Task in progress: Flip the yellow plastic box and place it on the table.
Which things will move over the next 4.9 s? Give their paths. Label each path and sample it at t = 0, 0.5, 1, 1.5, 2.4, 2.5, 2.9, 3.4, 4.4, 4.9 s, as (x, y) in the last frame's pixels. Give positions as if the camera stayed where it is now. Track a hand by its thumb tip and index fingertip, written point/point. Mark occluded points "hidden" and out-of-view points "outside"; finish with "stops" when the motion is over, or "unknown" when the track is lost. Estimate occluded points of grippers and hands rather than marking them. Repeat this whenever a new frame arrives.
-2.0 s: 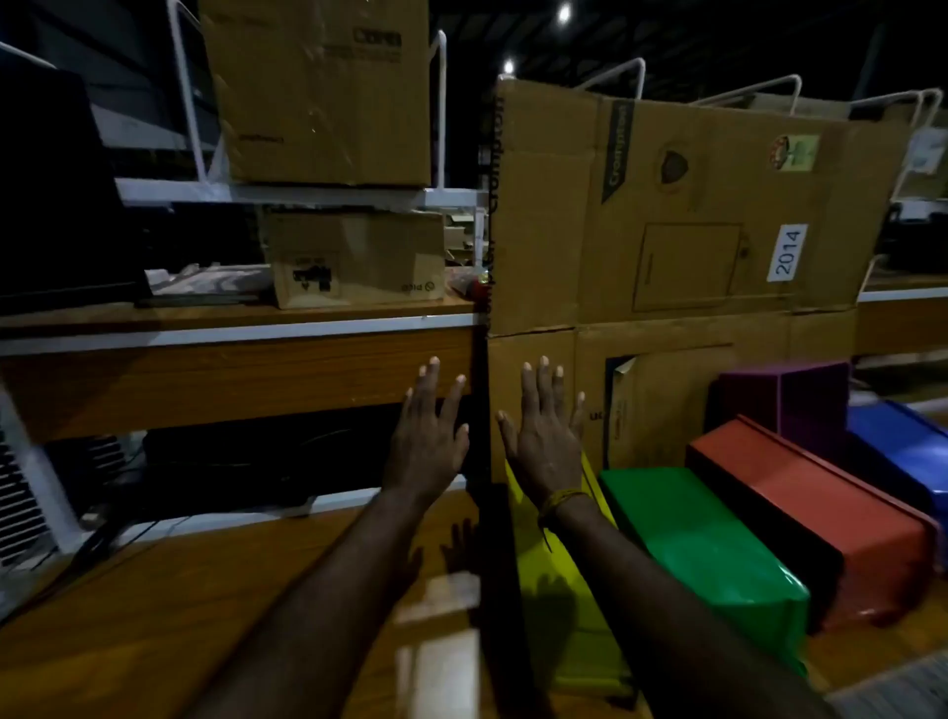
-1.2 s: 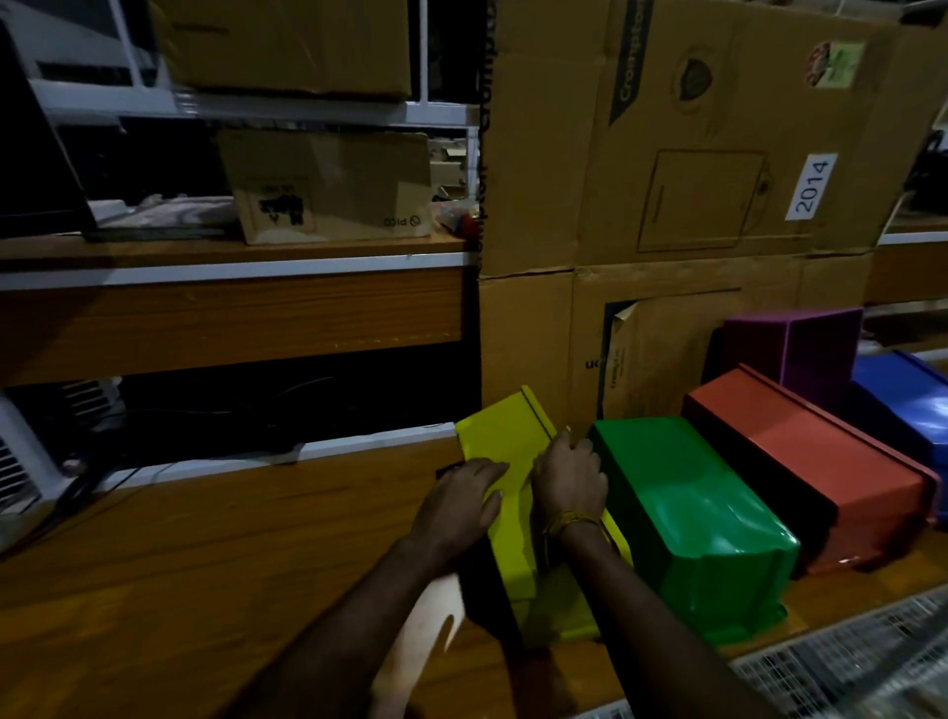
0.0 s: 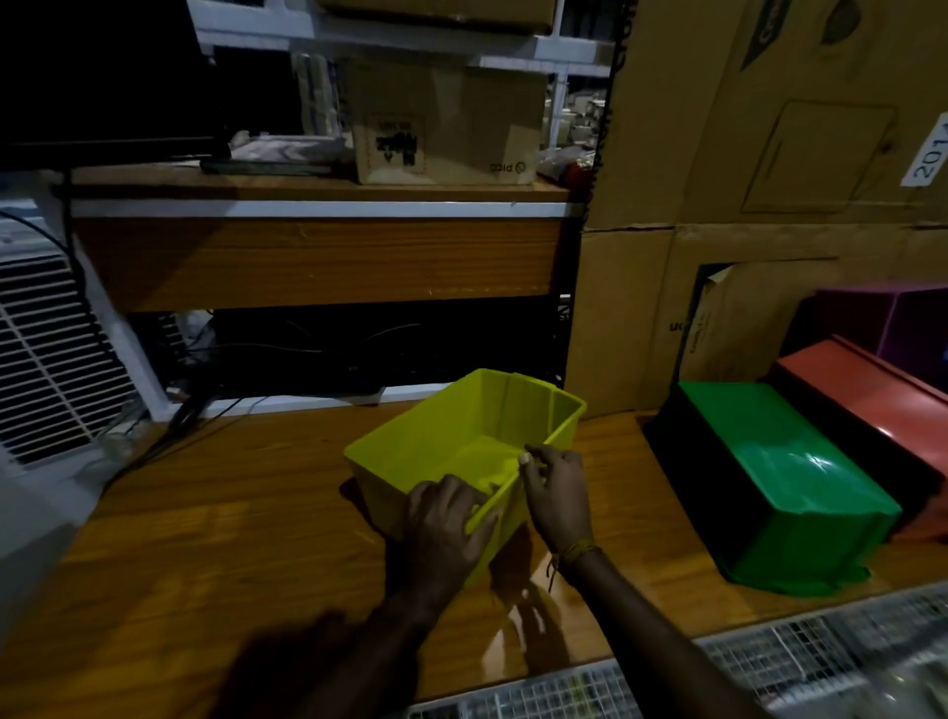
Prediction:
yellow plastic box: (462, 452) (501, 474) (529, 492) (521, 496) (439, 479) (442, 475) (445, 480) (468, 495) (437, 494) (347, 501)
left hand: (497, 510)/(483, 506) (505, 531)/(493, 523) (457, 492)/(451, 492) (473, 513)/(469, 502) (380, 561)/(392, 539) (379, 552)/(386, 527) (506, 567)/(499, 542) (417, 554)/(407, 526) (357, 491)/(357, 486) (226, 518)/(231, 522)
right hand: (522, 457)/(527, 447) (565, 494)/(577, 456) (626, 489)/(614, 471) (620, 518)/(603, 490) (542, 494)/(537, 485) (526, 502)/(526, 492) (536, 505)/(531, 488) (563, 485)/(560, 481) (526, 482)/(520, 498) (403, 508)/(413, 501)

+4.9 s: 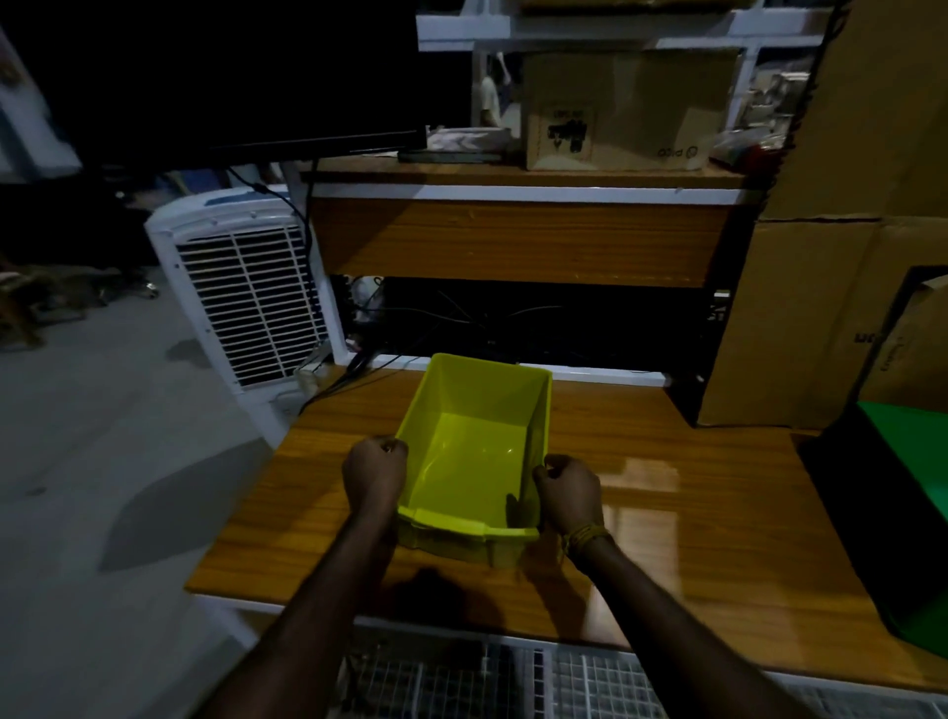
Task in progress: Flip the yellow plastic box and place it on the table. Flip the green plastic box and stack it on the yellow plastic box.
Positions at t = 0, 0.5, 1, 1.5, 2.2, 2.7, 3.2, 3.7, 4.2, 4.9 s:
yellow plastic box: (474, 457) (393, 446) (379, 442) (342, 431) stops
green plastic box: (896, 511) (896, 511) (896, 511) (896, 511) outside (880, 521) (729, 446) (738, 478) (696, 467) (651, 498)
left hand: (396, 439)/(397, 444) (295, 433)/(299, 448) (327, 426)/(317, 413) (596, 437)/(584, 412) outside/(916, 479) (885, 513)/(853, 477) (685, 514)/(662, 453) (675, 464)/(656, 444) (637, 479)/(612, 439) (613, 522)/(569, 490)
right hand: (534, 464)/(542, 461) (432, 444)/(440, 447) (434, 439)/(441, 424) (645, 445)/(652, 428) outside outside (790, 531)/(841, 502) (940, 493)/(873, 464) (808, 520)/(821, 493) (778, 568)/(797, 514)

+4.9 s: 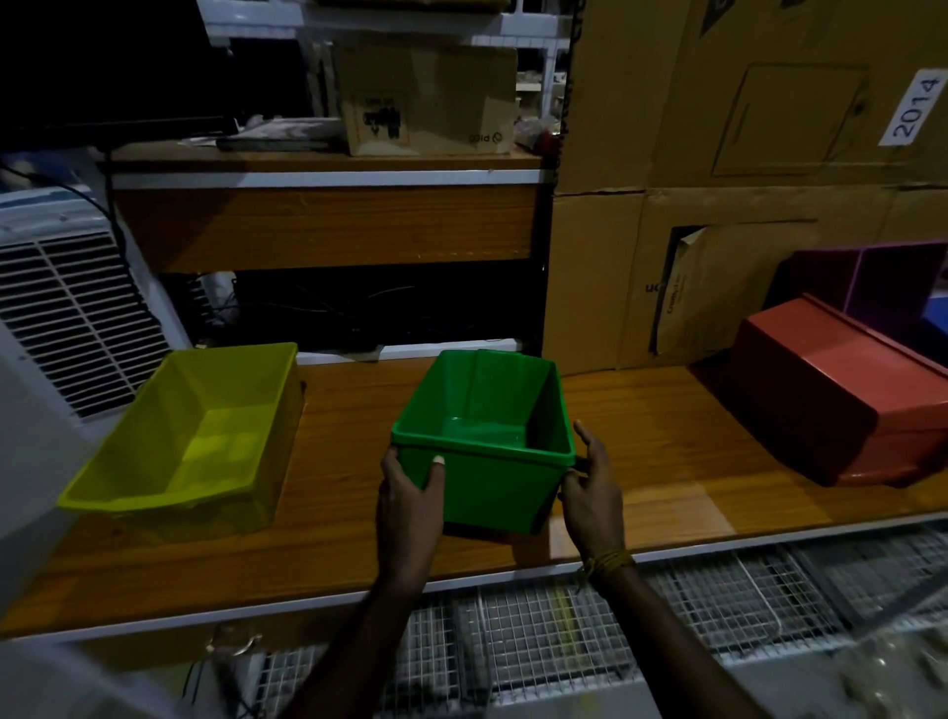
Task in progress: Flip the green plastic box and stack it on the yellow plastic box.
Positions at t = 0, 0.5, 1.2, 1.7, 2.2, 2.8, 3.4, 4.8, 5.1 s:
green plastic box: (484, 439) (478, 445) (464, 446) (477, 447) (481, 442) (489, 465) (469, 455) (476, 399) (436, 378)
left hand: (438, 459)/(403, 441) (451, 489)/(400, 469) (443, 519)/(434, 520) (470, 507)/(462, 461) (529, 508)/(521, 481) (451, 502)/(460, 488) (421, 426)/(420, 411) (446, 431)/(432, 413) (404, 393)/(396, 377)
right hand: (567, 468)/(577, 423) (555, 496)/(552, 460) (517, 488)/(508, 461) (499, 479)/(500, 468) (555, 485)/(544, 471) (571, 488)/(576, 466) (551, 414)/(547, 416) (511, 424)/(510, 413) (474, 394)/(476, 384)

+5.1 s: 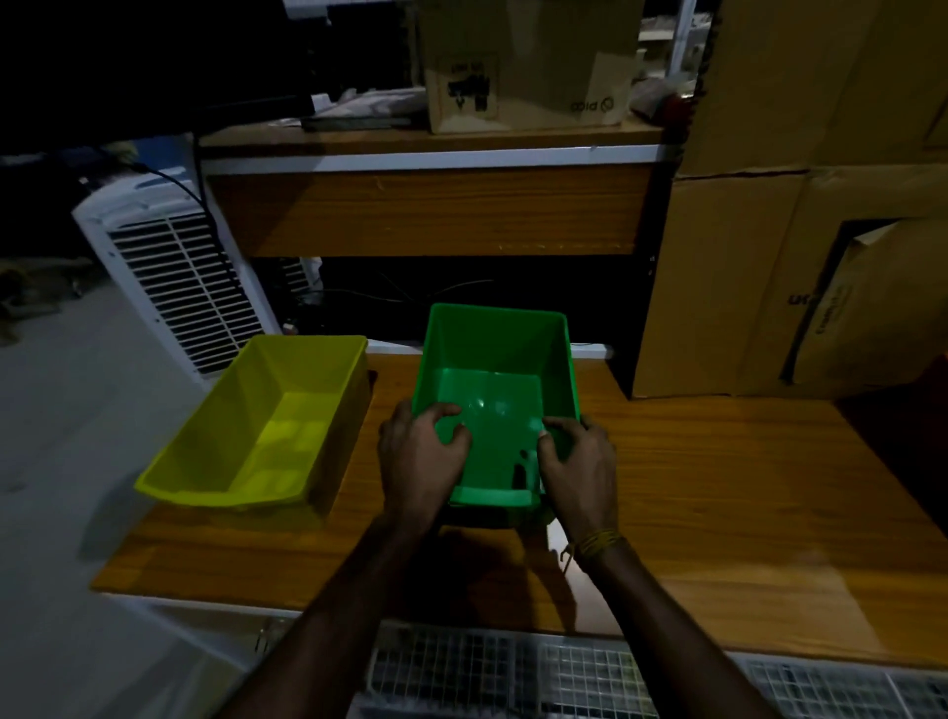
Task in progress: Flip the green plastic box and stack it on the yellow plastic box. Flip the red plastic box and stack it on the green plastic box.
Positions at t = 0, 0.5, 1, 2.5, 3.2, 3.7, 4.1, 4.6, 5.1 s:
green plastic box: (495, 412) (56, 334) outside (351, 414) stops
red plastic box: outside outside outside outside outside outside outside outside (806, 420)
left hand: (458, 421)/(451, 400) (265, 332)/(271, 315) (154, 364)/(158, 352) (539, 436)/(532, 401) outside outside outside (822, 415)/(810, 403) (766, 495)/(767, 488)
right hand: (541, 431)/(545, 416) (361, 339)/(367, 325) (240, 377)/(244, 366) (570, 444)/(583, 419) outside outside outside (901, 452)/(916, 442) (788, 489)/(835, 480)

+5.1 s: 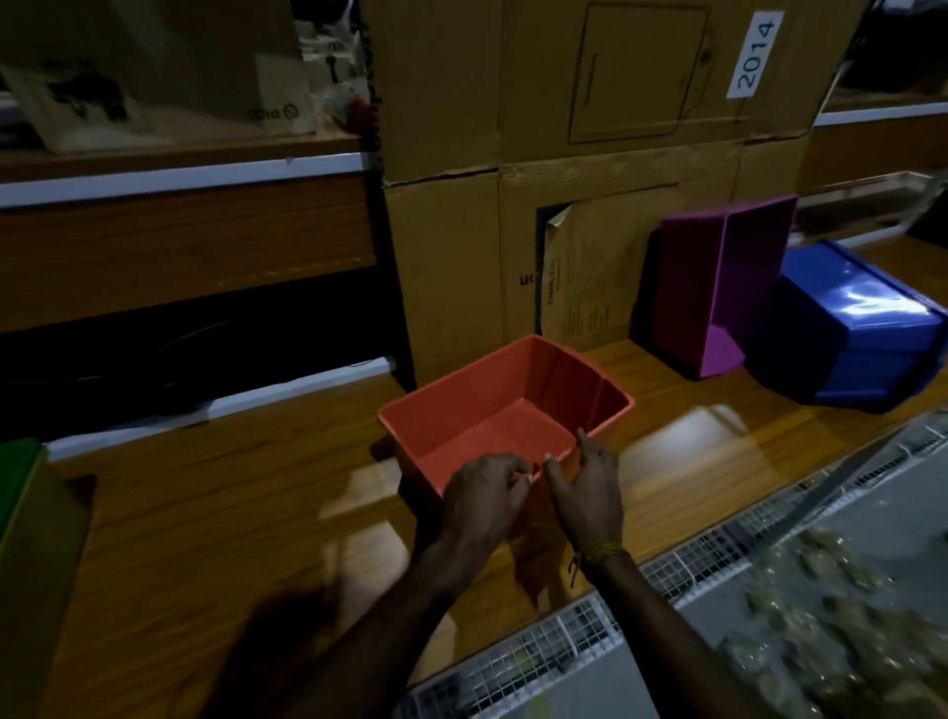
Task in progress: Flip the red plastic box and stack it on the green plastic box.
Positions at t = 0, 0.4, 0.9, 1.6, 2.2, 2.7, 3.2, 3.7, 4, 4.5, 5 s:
red plastic box: (504, 427) (490, 459) (490, 470) (479, 475) (440, 476) (429, 466) (410, 480) (409, 483) (392, 495) (375, 506) (369, 492)
left hand: (530, 473)/(531, 465) (423, 452)/(404, 427) (373, 401)/(384, 416) (373, 450)/(375, 444) (478, 558)/(474, 535) (400, 572)/(418, 547) (441, 561)/(437, 539) (434, 580)/(417, 596) (337, 575)/(339, 547) (249, 515)/(249, 490) (259, 497)/(244, 469)
right hand: (549, 457)/(580, 433) (547, 471)/(564, 445) (603, 452)/(585, 440) (579, 488)/(568, 462) (517, 529)/(505, 508) (515, 510)/(503, 488) (471, 522)/(468, 492) (483, 521)/(466, 505) (489, 485)/(482, 472) (461, 452)/(448, 463) (453, 435)/(433, 454)

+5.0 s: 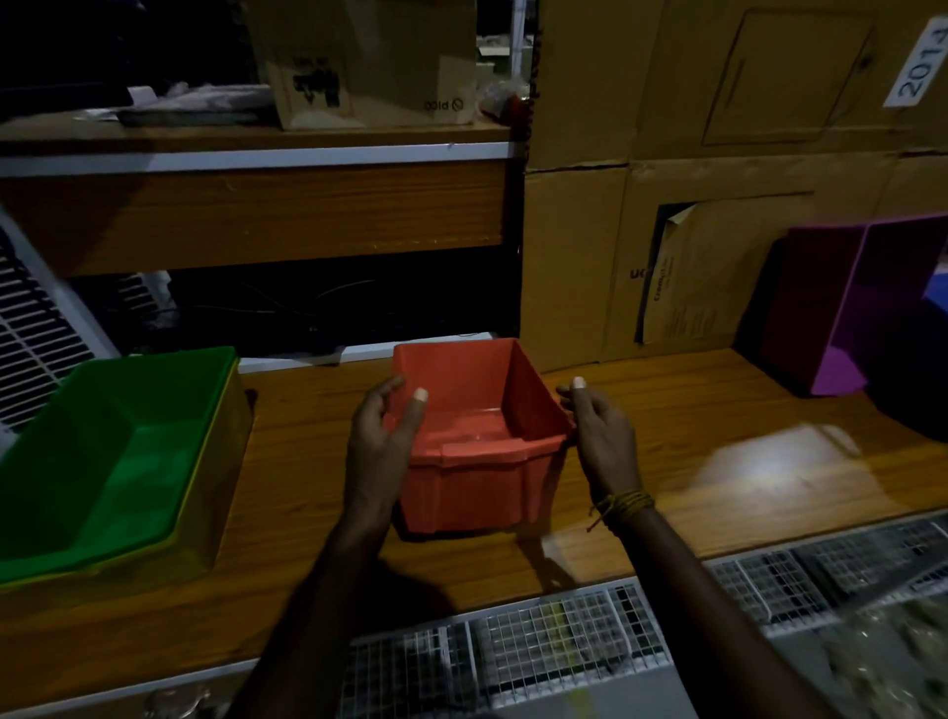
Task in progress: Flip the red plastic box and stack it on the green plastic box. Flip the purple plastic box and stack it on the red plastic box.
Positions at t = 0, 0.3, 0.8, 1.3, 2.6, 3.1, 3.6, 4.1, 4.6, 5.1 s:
red plastic box: (477, 434) (468, 433) (464, 432) (457, 431) (252, 343) (92, 366) (141, 441) (116, 456) (116, 456) hidden
left hand: (424, 396)/(407, 379) (439, 433)/(422, 404) (443, 458)/(426, 430) (452, 463)/(428, 440) (89, 367)/(101, 356) outside outside (212, 474)/(209, 445) (490, 491)/(474, 448) (660, 492)/(645, 450)
right hand: (577, 379)/(553, 396) (553, 413)/(542, 423) (538, 444)/(532, 436) (523, 455)/(516, 440) (228, 355)/(241, 347) (21, 404)/(24, 391) (100, 474)/(112, 459) (263, 478)/(284, 445) (535, 477)/(547, 446) (696, 470)/(708, 449)

